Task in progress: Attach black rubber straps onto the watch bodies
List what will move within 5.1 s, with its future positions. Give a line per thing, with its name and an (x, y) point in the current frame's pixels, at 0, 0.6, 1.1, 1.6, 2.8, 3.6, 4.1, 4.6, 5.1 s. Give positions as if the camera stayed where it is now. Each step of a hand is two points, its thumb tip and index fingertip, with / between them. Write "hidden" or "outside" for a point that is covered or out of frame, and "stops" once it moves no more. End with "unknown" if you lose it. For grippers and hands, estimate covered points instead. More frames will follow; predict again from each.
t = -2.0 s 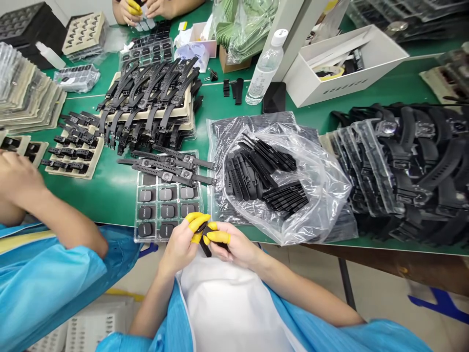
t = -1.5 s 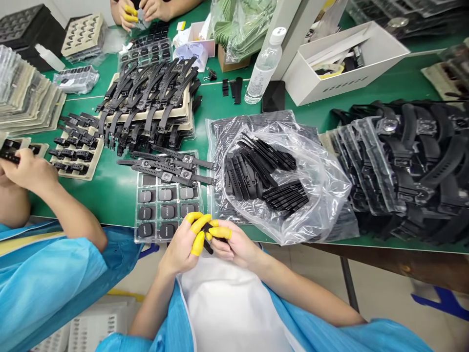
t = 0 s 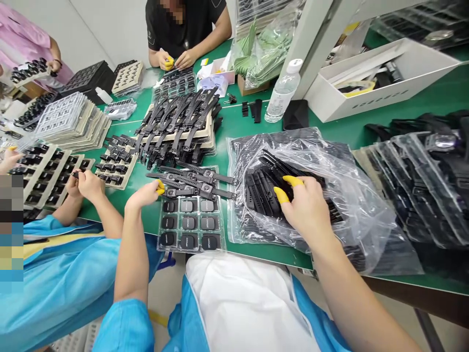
black square watch body: hidden hidden hidden (213, 233) (225, 240) (225, 245) (225, 244) (211, 243) (220, 239)
pair of black rubber straps: hidden hidden hidden (269, 225) (241, 254) (239, 259) (239, 259) (234, 255) (233, 259)
left hand: (160, 192)/(163, 192) (197, 205)/(200, 202) (207, 208)/(207, 210) (215, 237)/(218, 230) (220, 248)/(229, 228) (220, 254)/(229, 238) (221, 250)/(230, 238) (213, 242)/(211, 236) (216, 244)/(224, 227)
right hand: (279, 189)/(280, 177) (278, 186)/(279, 180) (279, 189)/(279, 183) (271, 224)/(263, 226) (231, 243)/(233, 250) (227, 245)/(232, 255) (228, 246)/(230, 254) (228, 244)/(231, 259) (226, 245)/(228, 252)

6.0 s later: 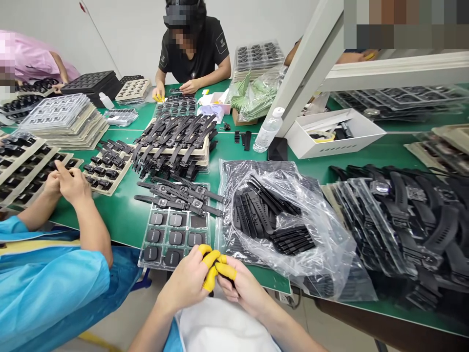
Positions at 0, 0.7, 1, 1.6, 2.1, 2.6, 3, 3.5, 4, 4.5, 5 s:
black square watch body: (213, 262) (187, 249) (181, 239) (198, 218) stops
pair of black rubber straps: (222, 276) (204, 255) (197, 248) (208, 223) stops
black square watch body: hidden hidden hidden hidden hidden hidden (176, 227) (204, 257) (199, 251) (201, 254) (206, 255)
pair of black rubber straps: hidden hidden hidden hidden hidden (267, 205) (233, 256) (217, 275) (221, 264) (220, 262) (222, 267)
left hand: (211, 272)/(221, 256) (182, 252)/(192, 247) (169, 236)/(180, 235) (187, 211)/(188, 209) (176, 225)/(178, 220) (178, 223)/(178, 217) (178, 229)/(178, 225) (197, 263)/(212, 248) (199, 257)/(208, 243) (200, 258)/(209, 243) (203, 262)/(214, 246)
right hand: (214, 261)/(217, 269) (213, 262)/(210, 265) (218, 259)/(212, 264) (225, 230)/(222, 229) (256, 207)/(260, 203) (269, 208)/(264, 209) (230, 248)/(225, 248) (208, 266)/(209, 274) (215, 256)/(215, 265) (216, 257)/(215, 265) (217, 259)/(217, 269)

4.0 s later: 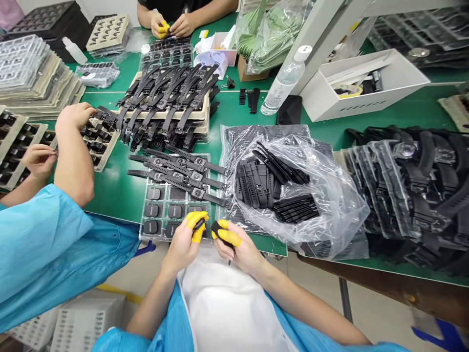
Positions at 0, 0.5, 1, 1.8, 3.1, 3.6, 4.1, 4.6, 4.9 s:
black square watch body: (199, 225) (201, 228) (207, 228) (213, 229) (197, 229) (189, 226) (182, 226) (193, 225) (208, 235)
pair of black rubber straps: (222, 237) (221, 235) (224, 239) (227, 244) (226, 255) (219, 250) (211, 249) stops
left hand: (198, 230)/(208, 217) (200, 231)/(209, 217) (203, 234)/(215, 219) (208, 238)/(218, 219) (199, 229)/(199, 222) (190, 227)/(191, 223) (186, 228)/(188, 223) (192, 227)/(197, 213) (198, 239)/(216, 224)
right hand: (215, 230)/(216, 237) (216, 230)/(216, 238) (218, 232)/(218, 240) (219, 231)/(220, 239) (212, 236)/(213, 246) (214, 239)/(216, 257) (210, 238)/(212, 253) (210, 238)/(213, 243) (211, 239)/(214, 248)

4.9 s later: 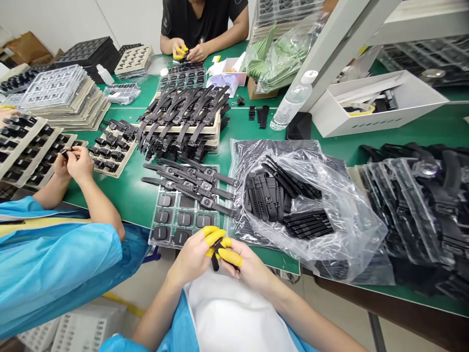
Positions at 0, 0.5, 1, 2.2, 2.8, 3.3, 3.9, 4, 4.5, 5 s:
black square watch body: (217, 242) (219, 241) (216, 243) (189, 198) stops
pair of black rubber straps: (220, 258) (224, 255) (221, 256) (179, 193) stops
black square watch body: hidden hidden hidden hidden (179, 217) (213, 234) (213, 232) (214, 233) (213, 236) (203, 235)
pair of black rubber straps: hidden hidden hidden hidden (277, 207) (226, 250) stops
left hand: (206, 247)/(225, 233) (215, 250)/(226, 231) (213, 253)/(223, 233) (161, 207)/(164, 201) (181, 221)/(181, 215) (207, 238)/(221, 224) (207, 239)/(219, 222) (209, 241)/(220, 222) (208, 243)/(218, 225) (208, 240)/(209, 230)
right hand: (220, 247)/(222, 257) (224, 242)/(226, 249) (219, 243)/(221, 252) (260, 184)/(262, 177) (269, 190)/(258, 194) (216, 240)/(217, 249) (220, 235)/(222, 244) (219, 235)/(222, 243) (215, 236)/(221, 246) (217, 234)/(216, 244)

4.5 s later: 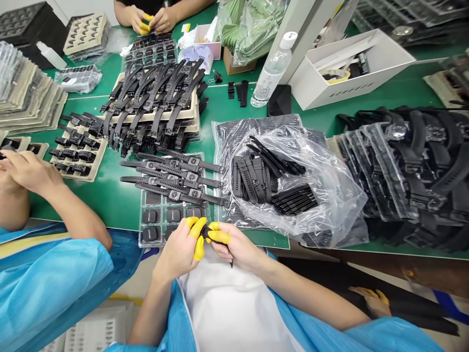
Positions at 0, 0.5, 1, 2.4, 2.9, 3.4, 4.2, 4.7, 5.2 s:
black square watch body: (204, 231) (193, 232) (191, 222) (207, 233) (204, 234) (160, 208) (153, 203) (148, 199) (148, 199)
pair of black rubber straps: (220, 244) (219, 243) (208, 242) (212, 238) (208, 239) (173, 209) (129, 196) (135, 197) (135, 197)
pair of black rubber straps: hidden hidden hidden hidden hidden hidden (244, 173) (264, 200) (218, 249)
left hand: (200, 239)/(208, 218) (199, 237)/(199, 225) (190, 224)/(191, 210) (204, 242)/(214, 222) (201, 243)/(209, 221) (139, 210)/(148, 209) (168, 209)/(167, 204) (194, 222)/(196, 218) (200, 235)/(212, 219)
right hand: (206, 232)/(213, 240) (207, 231)/(208, 239) (208, 233)/(213, 239) (210, 232)/(216, 239) (208, 233)/(212, 241) (228, 189)/(228, 180) (245, 173)/(243, 167) (260, 186)/(251, 201) (207, 242)/(210, 247)

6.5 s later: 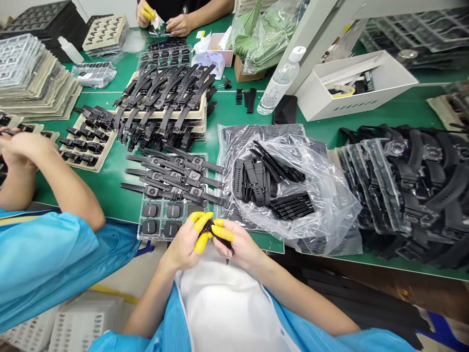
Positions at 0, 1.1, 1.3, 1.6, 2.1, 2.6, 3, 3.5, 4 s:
black square watch body: (207, 226) (194, 230) (175, 220) (182, 218) (205, 229) (207, 232) (200, 228) (191, 212) (195, 210)
pair of black rubber straps: (222, 242) (214, 235) (199, 231) (205, 237) (210, 245) (212, 239) (217, 234) (205, 217) (209, 216)
left hand: (203, 234)/(213, 215) (202, 233)/(202, 226) (176, 221)/(175, 215) (186, 220)/(187, 208) (199, 234)/(213, 218) (205, 241)/(214, 223) (193, 236)/(201, 217) (171, 206)/(179, 209) (171, 212)/(174, 210)
right hand: (212, 227)/(214, 236) (211, 228)/(211, 236) (206, 235)/(210, 245) (209, 232)/(211, 235) (210, 231)/(213, 239) (207, 233)/(211, 239) (211, 239)/(210, 237) (216, 219)/(216, 219) (242, 180)/(246, 175)

